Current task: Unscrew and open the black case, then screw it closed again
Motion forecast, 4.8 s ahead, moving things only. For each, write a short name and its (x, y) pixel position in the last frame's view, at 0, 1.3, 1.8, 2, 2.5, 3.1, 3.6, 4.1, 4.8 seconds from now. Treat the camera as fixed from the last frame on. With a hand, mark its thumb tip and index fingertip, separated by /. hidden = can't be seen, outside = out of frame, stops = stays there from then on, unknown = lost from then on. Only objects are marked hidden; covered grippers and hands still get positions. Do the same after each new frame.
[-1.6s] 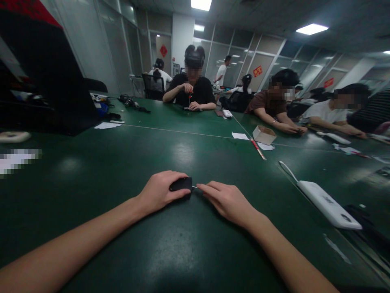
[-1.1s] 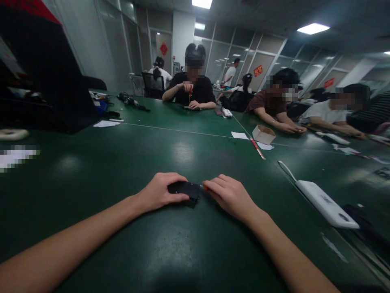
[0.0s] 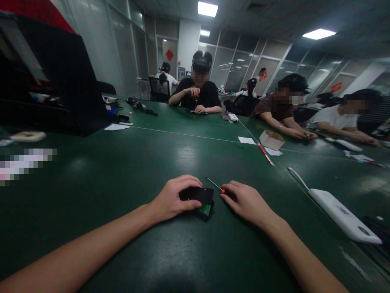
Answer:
flat black case lid: (197, 195) (193, 184) (195, 184) (195, 185) (201, 186) (205, 189) (206, 187) (206, 190) (206, 200)
black case body with green circuit board: (202, 208) (217, 191) (219, 190) (219, 190) (214, 192) (214, 190) (215, 189) (216, 190) (211, 196)
left hand: (202, 206)/(203, 189) (191, 180)/(204, 179) (194, 183)/(201, 177) (195, 185)/(202, 178) (202, 194)/(207, 182) (203, 195)/(206, 183) (205, 195)/(206, 179) (208, 199)/(208, 178) (213, 214)/(207, 175)
right hand: (223, 195)/(220, 191) (226, 180)/(216, 173) (222, 188)/(222, 167) (220, 191)/(224, 166) (214, 197)/(219, 171) (210, 198)/(217, 173) (210, 196)/(219, 173) (211, 198)/(221, 174) (219, 188)/(218, 175)

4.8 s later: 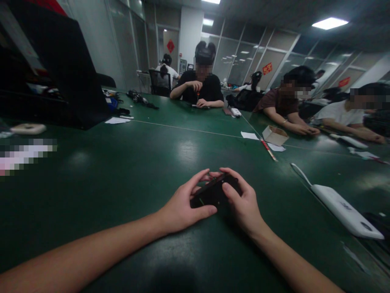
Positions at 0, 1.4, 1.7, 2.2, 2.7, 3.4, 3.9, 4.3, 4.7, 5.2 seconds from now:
flat black case lid: (209, 194) (204, 189) (205, 190) (197, 187) (204, 186) (209, 184) (207, 187) (200, 176) (185, 156) (188, 158)
black case body with green circuit board: (214, 190) (206, 185) (206, 187) (195, 189) (201, 186) (205, 183) (203, 184) (196, 173) (180, 155) (183, 158)
orange and black screwdriver: hidden (229, 188) (229, 188) (229, 188) (229, 188) (229, 188) (229, 188) (229, 188) (228, 182) (219, 191)
left hand: (216, 208)/(210, 169) (207, 186)/(204, 181) (203, 181)/(201, 178) (204, 181)/(199, 171) (211, 193)/(213, 191) (219, 210)/(217, 197) (214, 212)/(217, 195) (205, 194)/(205, 182) (192, 171)/(190, 167) (194, 175)/(190, 171)
right hand: (222, 181)/(221, 169) (215, 187)/(213, 177) (217, 186)/(212, 178) (201, 200)/(196, 195) (206, 195)/(197, 193) (208, 192)/(199, 196) (203, 197)/(196, 193) (213, 193)/(211, 180) (225, 185)/(220, 179) (218, 193)/(208, 183)

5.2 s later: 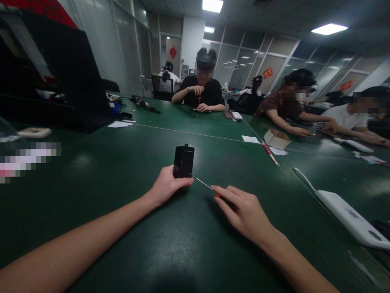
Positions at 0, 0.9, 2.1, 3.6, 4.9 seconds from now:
flat black case lid: (188, 163) (191, 166) (194, 172) (199, 173) (195, 170)
black case body with green circuit board: (183, 162) (186, 165) (188, 169) (192, 171) (190, 169)
left hand: (194, 180)/(190, 175) (196, 183)/(189, 180) stops
right hand: (218, 199)/(208, 188) (218, 201)/(209, 190) (215, 205)/(208, 193) (212, 201)/(201, 196) (214, 197)/(207, 186)

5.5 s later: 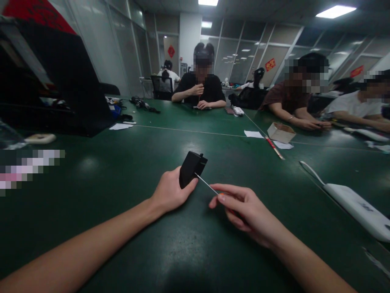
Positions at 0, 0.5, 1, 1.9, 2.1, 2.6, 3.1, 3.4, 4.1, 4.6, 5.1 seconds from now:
flat black case lid: (199, 171) (200, 172) (200, 173) (199, 174) (198, 173) (199, 173) (205, 185) (200, 192) (193, 191) stops
black case body with green circuit board: (191, 169) (192, 171) (192, 172) (192, 172) (192, 172) (192, 172) (202, 185) (198, 195) stops
orange and black screwdriver: (221, 196) (216, 190) (225, 193) (224, 192) (225, 192) (224, 192) (224, 200) (225, 196) (230, 184) (238, 183) (234, 184)
left hand: (196, 178)/(190, 180) (196, 182)/(188, 180) (196, 182)/(188, 180) (196, 182)/(187, 179) (196, 181)/(187, 179) (196, 181)/(189, 183) (210, 195)/(213, 187) (204, 205)/(197, 159) (201, 199)/(200, 185) stops
right hand: (216, 195)/(207, 186) (222, 200)/(210, 186) (220, 191)/(217, 190) (223, 191)/(214, 187) (222, 194)/(214, 186) (222, 195)/(215, 187) (208, 204)/(222, 208) (211, 199)/(217, 201) (232, 183)/(231, 177) (242, 172)/(246, 170) (239, 172)/(241, 174)

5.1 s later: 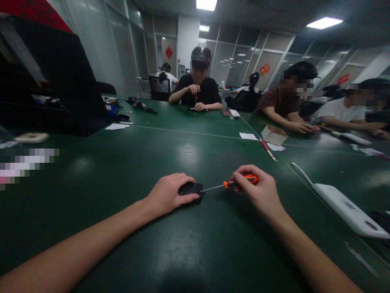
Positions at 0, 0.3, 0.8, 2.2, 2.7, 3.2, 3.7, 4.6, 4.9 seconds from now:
flat black case lid: (190, 189) (190, 190) (190, 189) (196, 202) (195, 200) (188, 181) (179, 166) (191, 177) (192, 178)
black case body with green circuit board: (192, 195) (192, 195) (192, 195) (192, 195) (192, 195) (192, 195) (197, 195) (218, 185) (217, 185)
orange and black screwdriver: (229, 184) (232, 183) (223, 186) (207, 194) (221, 183) (206, 171) stops
left hand: (197, 196)/(195, 185) (197, 196)/(195, 184) (196, 196)/(195, 183) (200, 215)/(205, 193) (202, 212)/(202, 192) (193, 182)/(193, 178) (183, 164)/(186, 169) (189, 171)/(199, 171) (190, 172)/(199, 170)
right hand: (233, 172)/(236, 174) (237, 170)/(240, 172) (226, 174)/(227, 182) (210, 199)/(205, 197) (224, 188)/(226, 187) (207, 210)/(208, 185) (212, 200)/(208, 188) (223, 179)/(215, 173) (220, 183)/(216, 171)

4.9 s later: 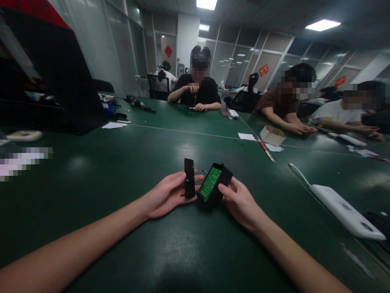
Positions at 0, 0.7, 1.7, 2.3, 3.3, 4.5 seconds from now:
flat black case lid: (190, 178) (193, 182) (201, 185) (205, 181) (206, 179) (201, 192)
black case body with green circuit board: (214, 186) (210, 187) (211, 185) (216, 182) (217, 181) (207, 192)
left hand: (187, 173)/(197, 171) (194, 182)/(201, 173) (200, 193)/(203, 176) (204, 199)/(203, 178) (203, 195)/(200, 179) (210, 212)/(205, 179)
right hand: (217, 184)/(214, 171) (210, 193)/(215, 167) (203, 199)/(212, 170) (210, 191)/(221, 170) (210, 192)/(222, 171) (204, 197)/(207, 180)

